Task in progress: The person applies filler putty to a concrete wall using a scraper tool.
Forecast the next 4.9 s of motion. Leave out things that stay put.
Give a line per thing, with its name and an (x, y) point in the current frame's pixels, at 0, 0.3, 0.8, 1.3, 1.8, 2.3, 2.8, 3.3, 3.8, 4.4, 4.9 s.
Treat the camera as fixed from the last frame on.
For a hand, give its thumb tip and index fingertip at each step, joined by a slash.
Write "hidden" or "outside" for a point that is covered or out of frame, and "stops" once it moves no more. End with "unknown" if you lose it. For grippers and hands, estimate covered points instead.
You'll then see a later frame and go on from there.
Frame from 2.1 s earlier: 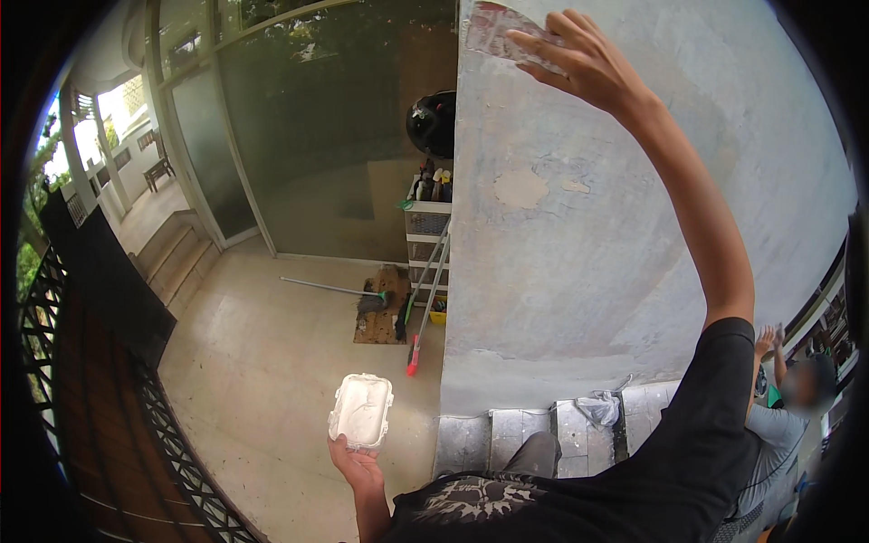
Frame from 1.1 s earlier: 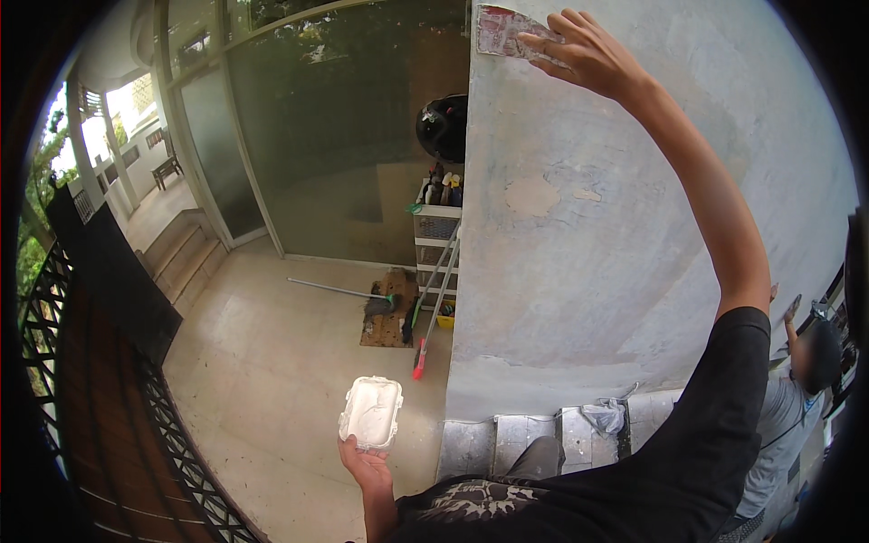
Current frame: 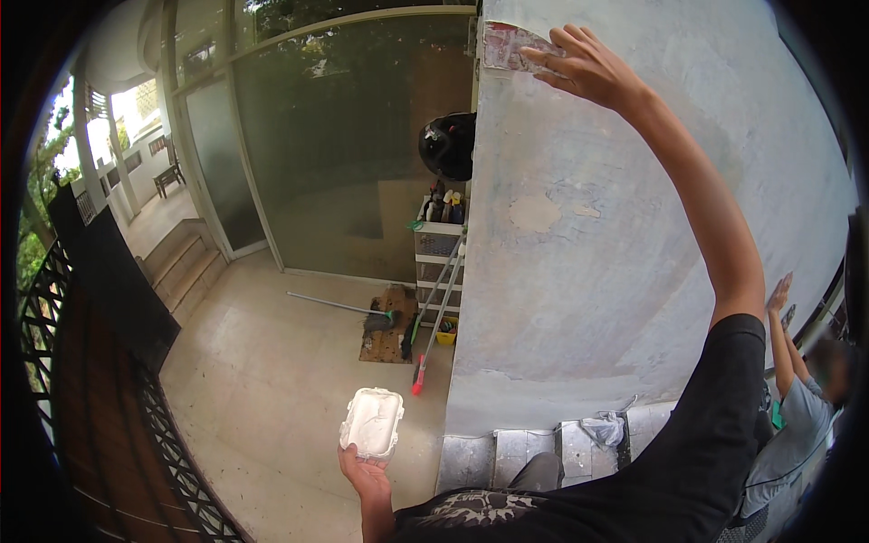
metal putty scraper: (521, 50) (522, 49) (561, 66) (514, 16) (505, 58) (543, 25) (526, 109) (524, 122) (527, 100) (568, 30) (546, 91)
right hand: (543, 74)/(521, 52) (548, 74)/(524, 49) (580, 97)/(560, 70) (506, 32)/(515, 8) (482, 75)/(523, 95) (524, 44)/(550, 41) (514, 120)/(543, 135) (505, 143)/(527, 123) (511, 132)/(531, 105) (549, 36)/(570, 45) (537, 99)/(562, 127)

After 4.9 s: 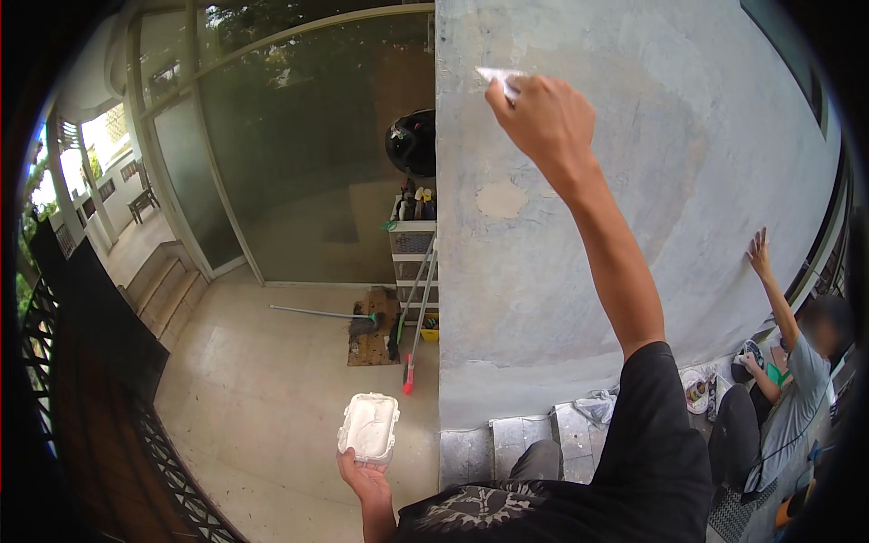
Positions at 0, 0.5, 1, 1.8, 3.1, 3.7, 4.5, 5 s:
metal putty scraper: (506, 81) (477, 83) outside (445, 54) (492, 61) (482, 72) outside (525, 34)
right hand: (498, 91)/(524, 115) (461, 102)/(487, 121) (469, 3)/outside (440, 56)/(470, 72) (493, 65)/(520, 84) (468, 63)/(508, 80) outside/(526, 23) (519, 40)/(545, 56)

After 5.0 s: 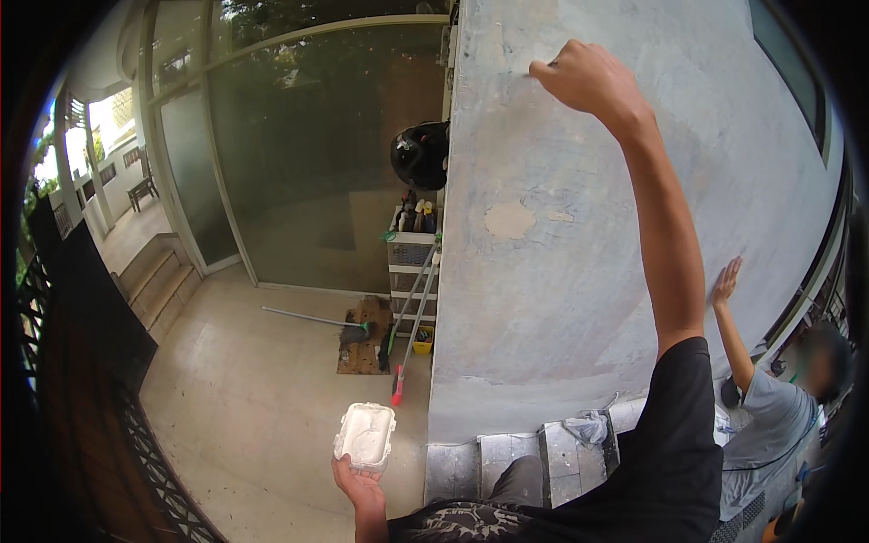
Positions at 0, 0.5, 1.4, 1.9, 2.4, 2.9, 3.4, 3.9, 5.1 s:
metal putty scraper: (551, 64) (516, 100) (528, 8) (501, 74) (494, 79) outside (558, 71) (545, 158) (537, 69)
right hand: (546, 69)/(567, 86) (497, 117)/(516, 116) (515, 27)/(534, 26) (504, 83)/(526, 110) (484, 99)/(507, 110) (522, 10)/(534, 17) (555, 84)/(571, 107) (531, 180)/(540, 154) (525, 86)/(541, 93)

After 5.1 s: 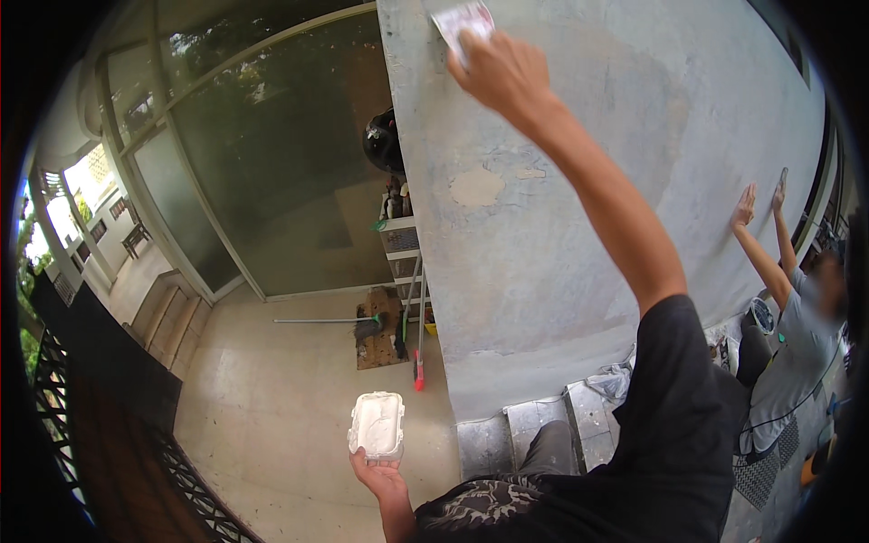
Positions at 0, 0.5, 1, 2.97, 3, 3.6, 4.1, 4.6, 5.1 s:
metal putty scraper: (466, 31) (528, 67) outside outside outside outside (479, 66) (471, 130) (496, 8)
right hand: (457, 51)/(476, 55) (515, 85)/(530, 89) outside outside outside outside (489, 76)/(502, 82) (473, 164)/(478, 143) (485, 26)/(498, 15)

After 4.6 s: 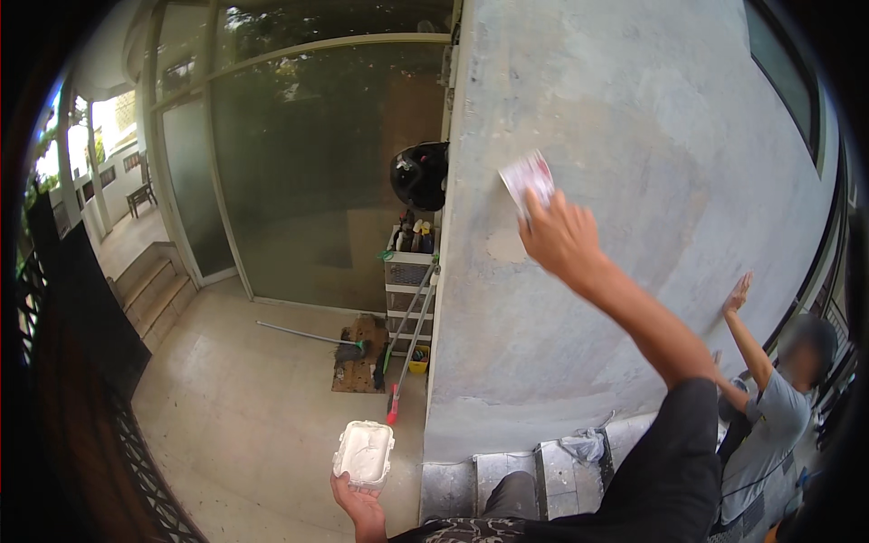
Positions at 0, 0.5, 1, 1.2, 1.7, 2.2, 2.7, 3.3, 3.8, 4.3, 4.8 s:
metal putty scraper: (530, 185) (580, 75) (592, 14) (559, 122) (595, 64) (609, 60) (558, 33) (572, 18) (562, 183) (521, 475) (600, 433)
white plastic putty tub: (364, 453) (363, 448) (369, 450) (373, 450) (380, 448) (383, 440) (385, 446) (384, 449) (382, 444) (416, 438) (472, 429)
left hand: (341, 475)/(342, 461) (340, 469)/(342, 453) (344, 470)/(346, 452) (347, 469)/(350, 453) (352, 465)/(352, 449) (357, 457)/(357, 438) (356, 462)/(360, 445) (352, 466)/(358, 447) (348, 461)/(358, 443) (392, 427)/(411, 412) (432, 436)/(437, 413)
right hand: (525, 218)/(532, 199) (566, 90)/(577, 82) (586, 29)/(597, 42) (547, 148)/(557, 129) (618, 45)/(632, 84) (616, 34)/(641, 51) (579, 63)/(560, 34) outside (573, 225)/(561, 187) (523, 478)/(520, 481) (613, 447)/(601, 461)

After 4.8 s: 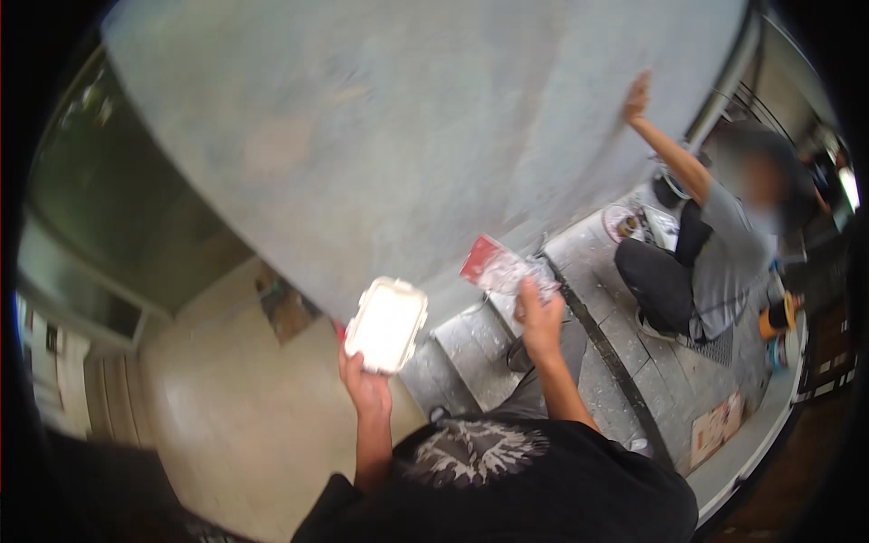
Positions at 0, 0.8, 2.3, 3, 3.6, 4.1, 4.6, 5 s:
metal putty scraper: (505, 271) (418, 315) (406, 355) (409, 344) (409, 348) (410, 344) (427, 298) (419, 298)
white plastic putty tub: (387, 324) (381, 340) (397, 348) (385, 339) (386, 340) (384, 340) (387, 338) (380, 333)
left hand: (357, 354)/(351, 328) (360, 371)/(345, 348) (373, 366)/(366, 344) (368, 366)/(356, 347) (378, 364)/(357, 348) (377, 366)/(355, 349) (366, 366)/(355, 347) (361, 361)/(351, 341)
right hand: (525, 280)/(522, 297) (438, 310)/(455, 313) (417, 336)/(434, 346) (420, 338)/(442, 347) (423, 340)/(434, 357) (433, 336)/(438, 346) (459, 302)/(460, 313) (453, 305)/(460, 323)

